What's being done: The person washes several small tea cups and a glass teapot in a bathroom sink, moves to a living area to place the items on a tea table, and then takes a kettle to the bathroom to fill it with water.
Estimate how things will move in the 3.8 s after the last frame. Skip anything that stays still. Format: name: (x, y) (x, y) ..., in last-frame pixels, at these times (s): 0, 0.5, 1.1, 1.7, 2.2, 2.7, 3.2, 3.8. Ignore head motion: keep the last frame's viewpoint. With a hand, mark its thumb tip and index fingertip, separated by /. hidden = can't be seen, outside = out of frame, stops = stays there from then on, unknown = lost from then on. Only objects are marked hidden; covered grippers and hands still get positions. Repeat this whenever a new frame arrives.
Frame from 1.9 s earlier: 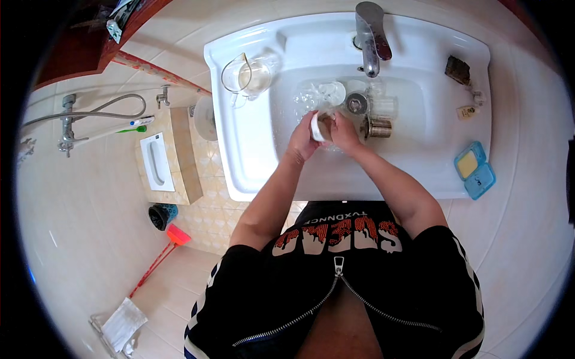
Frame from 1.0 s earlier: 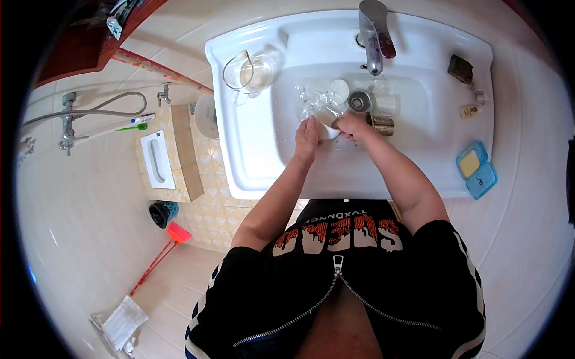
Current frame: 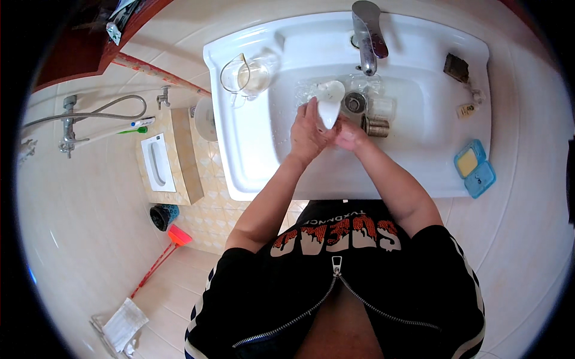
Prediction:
white ceramic tea bowl: (327, 109) (305, 75) (299, 44) stops
white ceramic lid with knob: (333, 90) (333, 90) (333, 90) (333, 90) (328, 102) (324, 133) (328, 134) (322, 131)
small grey cleaning cloth: hidden (331, 114) (393, 99) (351, 93) hidden hidden hidden hidden
left hand: (331, 128)/(311, 97) (293, 82)/(292, 71) (292, 52)/(292, 54) (325, 104)/(321, 99) (315, 118)/(315, 116) (321, 121)/(324, 128) (322, 119)/(330, 135) (312, 113)/(326, 131)
right hand: (324, 120)/(317, 112) (331, 115)/(330, 110) (389, 99)/(391, 93) (351, 95)/(351, 88) (339, 109)/(339, 105) (328, 127)/(332, 123) (330, 124)/(330, 121) (326, 123)/(329, 117)

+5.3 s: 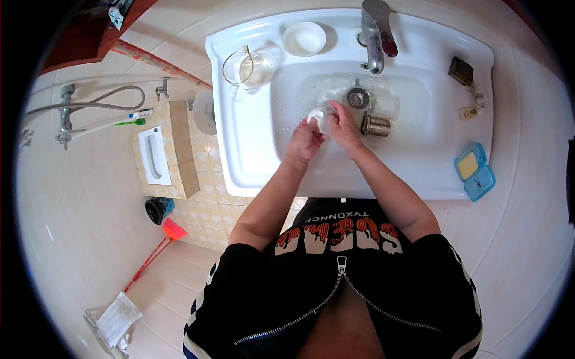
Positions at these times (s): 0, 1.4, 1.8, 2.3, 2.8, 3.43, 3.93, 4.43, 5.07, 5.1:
white ceramic lid with knob: (321, 120) (327, 131) (326, 123) (331, 127) (335, 129) (332, 124) (331, 119) (338, 133) (329, 137) (329, 135)
small grey cleaning cloth: hidden (326, 120) (332, 124) hidden hidden hidden hidden (327, 113) (333, 130) (334, 129)
left hand: (313, 117)/(319, 115) (321, 121)/(328, 120) (316, 119)/(319, 113) (323, 118)/(325, 112) (331, 124)/(334, 116) (323, 123)/(326, 115) (327, 122)/(331, 117) (330, 131)/(335, 124) (328, 132)/(332, 128) (330, 134)/(334, 130)
right hand: (329, 112)/(330, 100) (331, 109)/(324, 121) (340, 112)/(333, 116) (335, 110)/(327, 117) (340, 106)/(333, 116) (344, 108)/(336, 114) (339, 110)/(332, 115) (328, 109)/(328, 119) (329, 117)/(329, 124) (327, 118)/(328, 126)

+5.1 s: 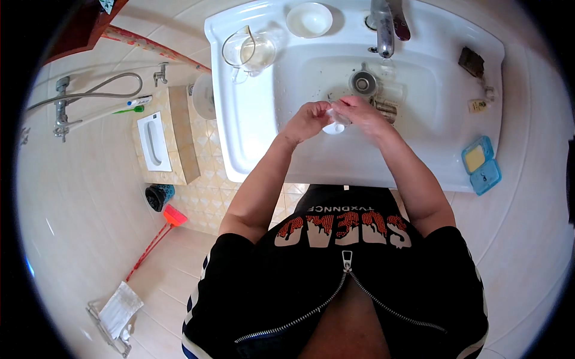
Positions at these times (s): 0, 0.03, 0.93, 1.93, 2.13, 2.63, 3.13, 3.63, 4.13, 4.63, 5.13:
white ceramic lid with knob: (334, 121) (335, 120) (326, 109) (329, 107) (325, 109) (333, 109) (328, 93) (341, 96) (318, 10) (313, 15) (313, 18)
small grey cleaning cloth: (340, 115) (341, 114) (343, 107) (358, 103) (360, 102) (351, 109) (338, 118) (339, 120) (420, 98) (414, 104) hidden
left hand: (334, 117)/(338, 112) (336, 119)/(340, 115) (321, 112)/(325, 106) (325, 108)/(326, 105) (321, 109)/(322, 105) (333, 118)/(335, 115) (316, 93)/(316, 82) (331, 95)/(330, 88) (318, 9)/(318, 1) (312, 14)/(311, 8) (346, 78)/(343, 68)
right hand: (336, 101)/(335, 108) (333, 102)/(334, 110) (339, 92)/(335, 100) (337, 99)/(338, 99) (356, 102)/(359, 99) (336, 96)/(336, 92) (335, 102)/(331, 100) (336, 104)/(331, 102) (416, 97)/(422, 88) (411, 105)/(414, 95) (407, 114)/(408, 99)

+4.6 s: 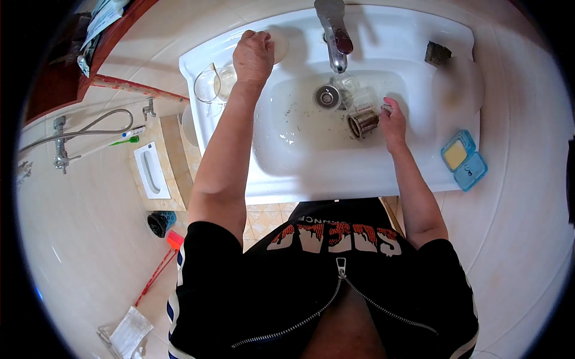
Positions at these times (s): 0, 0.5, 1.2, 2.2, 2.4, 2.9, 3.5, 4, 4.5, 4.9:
clear glass tumbler: (363, 98) (363, 98) (360, 106) (355, 127) (357, 130) (321, 134) (317, 136) (299, 129) (220, 142) (221, 139)
cylindrical steel tea infuser: (363, 123) (360, 124) (322, 125) (308, 105) stops
small grey cleaning cloth: (386, 109) hidden hidden (370, 141) (373, 146) (365, 140) (356, 134) hidden hidden hidden
left hand: (269, 41)/(267, 36) (311, 97)/(307, 88) (315, 124)/(310, 117) (355, 132)/(352, 116) (369, 143)/(358, 119) (320, 126)/(308, 121) (319, 131)/(314, 124) (312, 140)/(291, 115) (237, 137)/(207, 137) (238, 144)/(203, 148)
right hand: (384, 111)/(385, 100) (381, 120)/(381, 105) (366, 109)/(367, 95) (360, 120)/(353, 127) (355, 129)/(352, 134) (371, 118)/(379, 109) (355, 135)/(353, 128) (360, 103)/(357, 89) (370, 111)/(364, 102) (371, 118)/(375, 116)

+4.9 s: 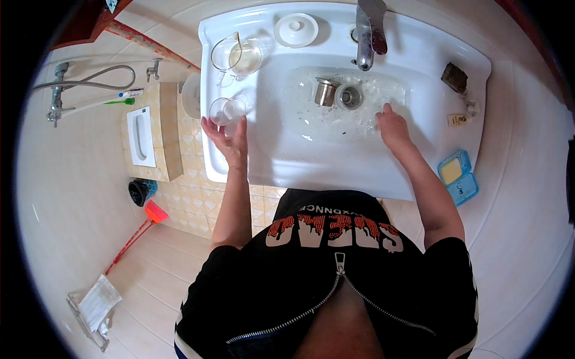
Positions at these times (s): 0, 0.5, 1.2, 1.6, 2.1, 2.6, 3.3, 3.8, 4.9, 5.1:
small glass cup with handle: hidden (321, 115) (251, 141) (237, 140) stops
cylindrical steel tea infuser: (326, 92) (326, 92) (326, 92) (326, 92) (326, 92) (326, 92) (326, 92) (326, 92) (360, 104) (374, 107)
round steel tea strainer: (350, 97) (350, 97) (350, 97) (349, 98) (353, 109) (343, 128) (336, 122) hidden (322, 129) (318, 124)
small grey cleaning cloth: hidden (365, 134) (392, 108) hidden hidden hidden (344, 115) hidden hidden hidden
left hand: (244, 118)/(207, 115) (329, 126)/(326, 119) (259, 146)/(238, 132) (247, 141)/(222, 129) (295, 154)/(287, 136) (342, 112)/(342, 118) (335, 109)/(338, 123) (336, 123)/(331, 110) (316, 128)/(317, 126) (314, 124)/(314, 120)
right hand: (378, 121)/(382, 120) (369, 122)/(359, 125) (385, 108)/(388, 111) (351, 94)/(350, 91) (360, 112)/(361, 111) (345, 122)/(349, 118) (340, 120)/(347, 123) (377, 112)/(381, 109) (371, 100)/(367, 101) (387, 107)/(381, 108)

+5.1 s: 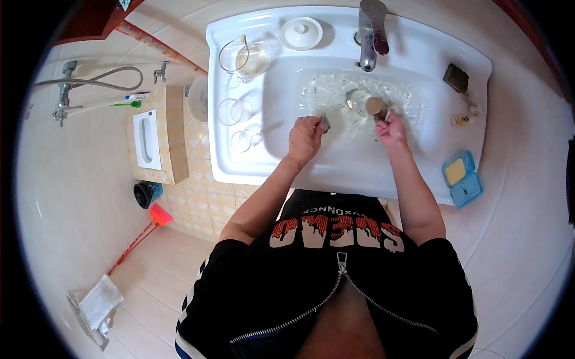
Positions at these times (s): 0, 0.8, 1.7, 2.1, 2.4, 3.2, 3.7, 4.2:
cylindrical steel tea infuser: (377, 109) (370, 115) (355, 112) (324, 105) (311, 104) (337, 108) (193, 78) (196, 70)
round steel tea strainer: (323, 124) (326, 128) (333, 145) (316, 133) (312, 134) (308, 135) (306, 134) (251, 117)
left hand: (319, 127)/(319, 123) (322, 122)/(327, 117) (354, 129)/(338, 110) (324, 106)/(319, 110) (304, 100)/(315, 106) (302, 120)/(300, 116) (302, 136)/(298, 123) (251, 136)/(246, 132)
right hand: (390, 109)/(385, 110) (378, 119)/(375, 112) (371, 105)/(366, 107) (377, 110)/(368, 114) (350, 119)/(358, 110) (369, 104)/(364, 106) (277, 68)/(274, 62) (252, 67)/(244, 61)

